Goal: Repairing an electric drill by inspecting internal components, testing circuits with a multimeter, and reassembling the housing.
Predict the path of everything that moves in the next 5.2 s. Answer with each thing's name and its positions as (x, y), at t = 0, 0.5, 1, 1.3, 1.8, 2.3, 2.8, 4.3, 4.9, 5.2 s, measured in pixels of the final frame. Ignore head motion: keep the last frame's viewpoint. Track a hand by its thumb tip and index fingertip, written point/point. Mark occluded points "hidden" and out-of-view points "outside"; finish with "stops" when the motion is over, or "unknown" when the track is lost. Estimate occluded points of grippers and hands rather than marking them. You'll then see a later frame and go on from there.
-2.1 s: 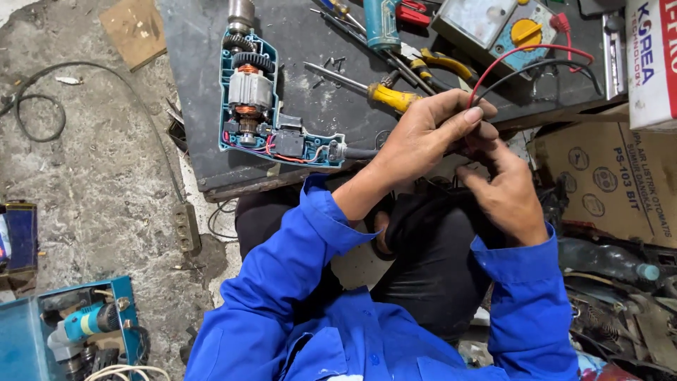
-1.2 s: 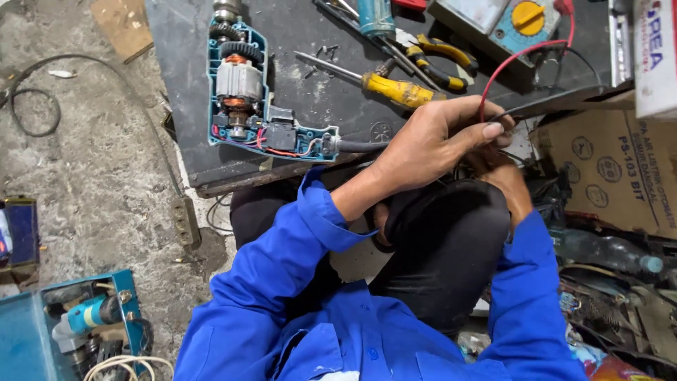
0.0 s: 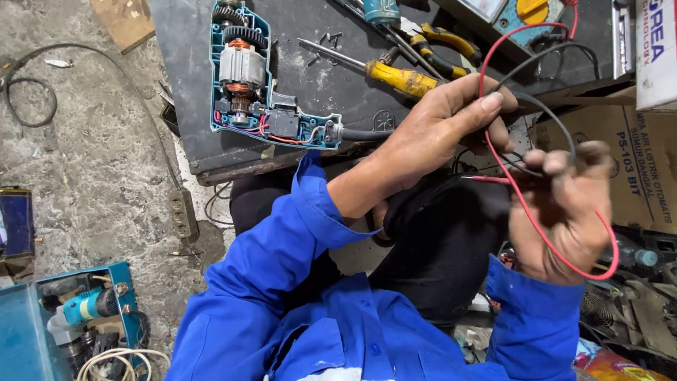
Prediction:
red multimeter probe with lead: (506, 181) (634, 208) (578, 272) (541, 263) (522, 203) (578, 198) (562, 222) (588, 203) (502, 192) (513, 179)
black multimeter probe with lead: (529, 169) (632, 201) (612, 195) (591, 166) (550, 200) (514, 209) hidden (583, 203) (483, 175) (496, 159)
grey power cord with plug: hidden hidden hidden hidden hidden hidden hidden (339, 185) (353, 186) (360, 186)
left hand: (498, 100)/(513, 104) (462, 77)/(478, 85) (516, 213)/(493, 165) (506, 315)/(528, 235) (474, 201)/(474, 215) (480, 219)/(467, 216) (468, 204)/(496, 202) (339, 214)/(338, 210) (333, 199)/(335, 201) (344, 194)/(343, 195)

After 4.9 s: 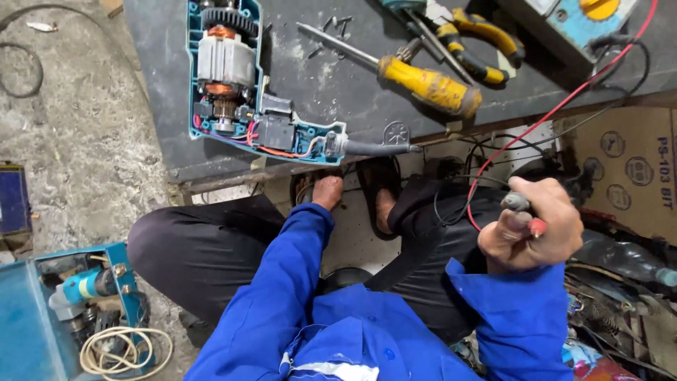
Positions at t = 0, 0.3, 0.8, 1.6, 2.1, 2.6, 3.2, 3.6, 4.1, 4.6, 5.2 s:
red multimeter probe with lead: (536, 226) (553, 214) (539, 213) (428, 239) (442, 299) (458, 182) (513, 258) (456, 238) (381, 337) (489, 194) (451, 259)
black multimeter probe with lead: (515, 202) (534, 187) (517, 202) (417, 253) (432, 323) (451, 189) (483, 279) (446, 259) (374, 362) (515, 200) (459, 284)
grey power cord with plug: (359, 175) (366, 175) (345, 212) (357, 288) (353, 288) (293, 238) (447, 296) (375, 258) (400, 243) (405, 200) (393, 198)
left hand: (337, 186)/(338, 187) (348, 183)/(347, 184) (333, 230)/(334, 213) (330, 354)/(345, 325) (360, 333)/(336, 262) outside/(224, 338) (398, 351)/(425, 316) (336, 303)/(356, 294) (404, 248)/(413, 219) (360, 358)/(400, 339) (374, 238)/(385, 172)
right hand: (523, 209)/(518, 183) (537, 197)/(523, 196) (503, 177)/(521, 174) (408, 227)/(389, 213) (402, 304)/(423, 273) (477, 192)/(461, 174) (484, 235)/(503, 225) (434, 230)/(438, 212) (385, 314)/(370, 291) (471, 196)/(438, 166) (425, 242)/(426, 210)

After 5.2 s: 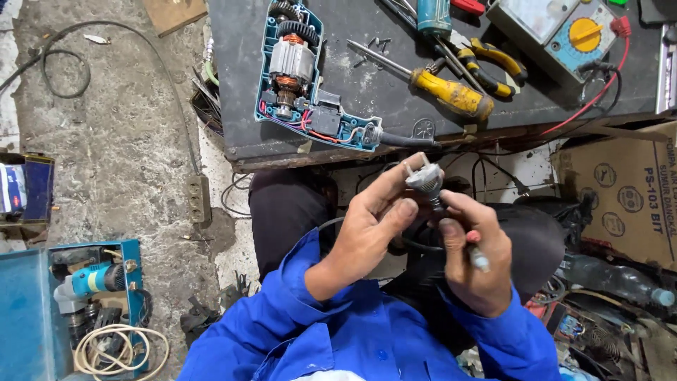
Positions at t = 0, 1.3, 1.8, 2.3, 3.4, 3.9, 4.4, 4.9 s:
red multimeter probe with lead: (472, 237) (448, 236) (440, 238) (411, 235) (411, 237) (414, 196) (393, 198) (394, 201)
black multimeter probe with lead: (478, 258) (444, 254) (445, 253) (410, 248) (413, 251) (432, 224) (407, 226) (410, 224)
grey power cord with plug: (425, 181) (424, 202) (414, 225) (398, 212) (395, 217) (365, 186) (374, 197) (374, 197)
left hand: (413, 205)/(420, 159) (418, 204)/(415, 201) (408, 250)/(408, 231) (400, 211)/(386, 214) (385, 226)/(392, 225) (370, 194)/(371, 175) (393, 208)/(387, 185) (387, 208)/(393, 185)
right hand: (449, 223)/(451, 196) (433, 241)/(436, 205) (434, 240)/(421, 216) (410, 234)/(401, 209) (410, 232)/(401, 216) (419, 206)/(423, 170) (402, 206)/(398, 191) (405, 203)/(394, 194)

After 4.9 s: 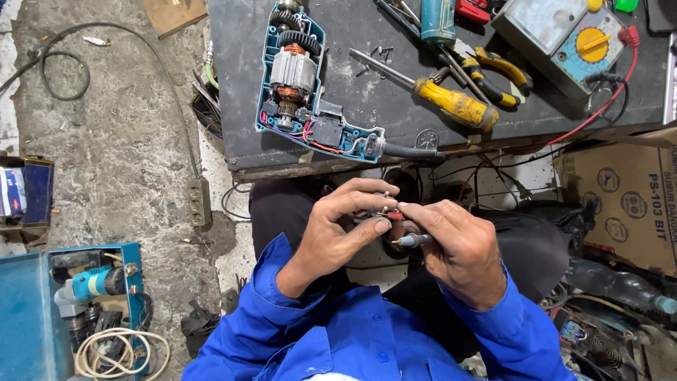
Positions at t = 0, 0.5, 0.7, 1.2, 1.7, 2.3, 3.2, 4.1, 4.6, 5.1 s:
red multimeter probe with lead: (396, 216) (408, 220) (415, 227) (404, 230) (402, 232) (370, 232) (332, 194) (335, 191) stops
black multimeter probe with lead: (413, 240) (441, 232) (445, 192) (402, 206) (402, 212) (367, 212) (334, 177) (339, 175) (338, 176) (347, 178)
grey power cord with plug: (376, 212) (379, 201) (379, 201) (378, 208) (374, 212) (332, 210) (289, 170) (297, 174) (297, 174) (302, 173)
left hand: (389, 223)/(395, 200) (385, 219)/(394, 206) (385, 219)/(391, 209) (388, 224)/(395, 215) (386, 224)/(391, 219) (344, 222)/(348, 216) (297, 182)/(303, 178) (308, 184)/(312, 180) stops
right hand: (407, 218)/(396, 210) (433, 212)/(422, 203) (439, 213)/(442, 193) (416, 214)/(413, 208) (415, 219)/(411, 214) (386, 217)/(388, 212) (293, 147)/(335, 110) (296, 145)/(342, 127) (297, 150)/(343, 126) (369, 157)/(366, 110)

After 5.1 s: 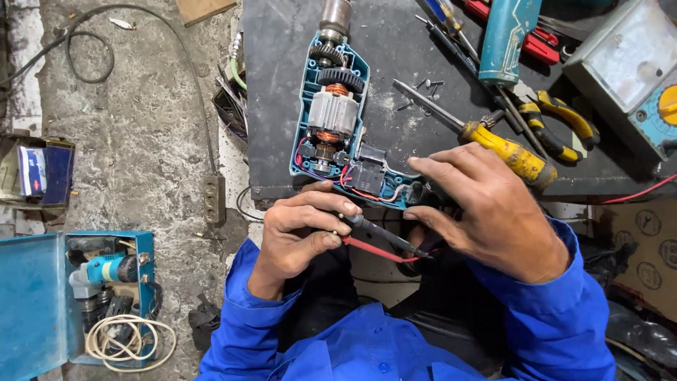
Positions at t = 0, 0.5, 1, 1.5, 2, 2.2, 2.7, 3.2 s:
red multimeter probe with lead: (371, 249) (376, 250) (381, 262) (402, 262) (373, 259) (376, 262) (355, 254) (344, 256)
black multimeter probe with lead: (381, 234) (385, 233) (386, 243) (398, 241) (368, 235) (370, 239) (352, 229) (351, 233)
grey power cord with plug: (332, 223) (337, 225) (350, 242) (387, 246) (346, 244) (348, 248) (338, 232) (337, 228)
left hand: (341, 237)/(346, 231) (345, 238)/(348, 231) (359, 256)/(362, 249) (390, 260)/(395, 253) (355, 260)/(359, 249) (357, 262)/(361, 252) (341, 245)/(343, 240) (340, 246)/(343, 242)
right hand: (408, 212)/(409, 161) (380, 214)/(396, 146) (373, 160)/(367, 115) (378, 148)/(366, 112) (374, 275)/(380, 229) (375, 270)/(381, 232) (361, 216)/(370, 149) (335, 197)/(367, 128)

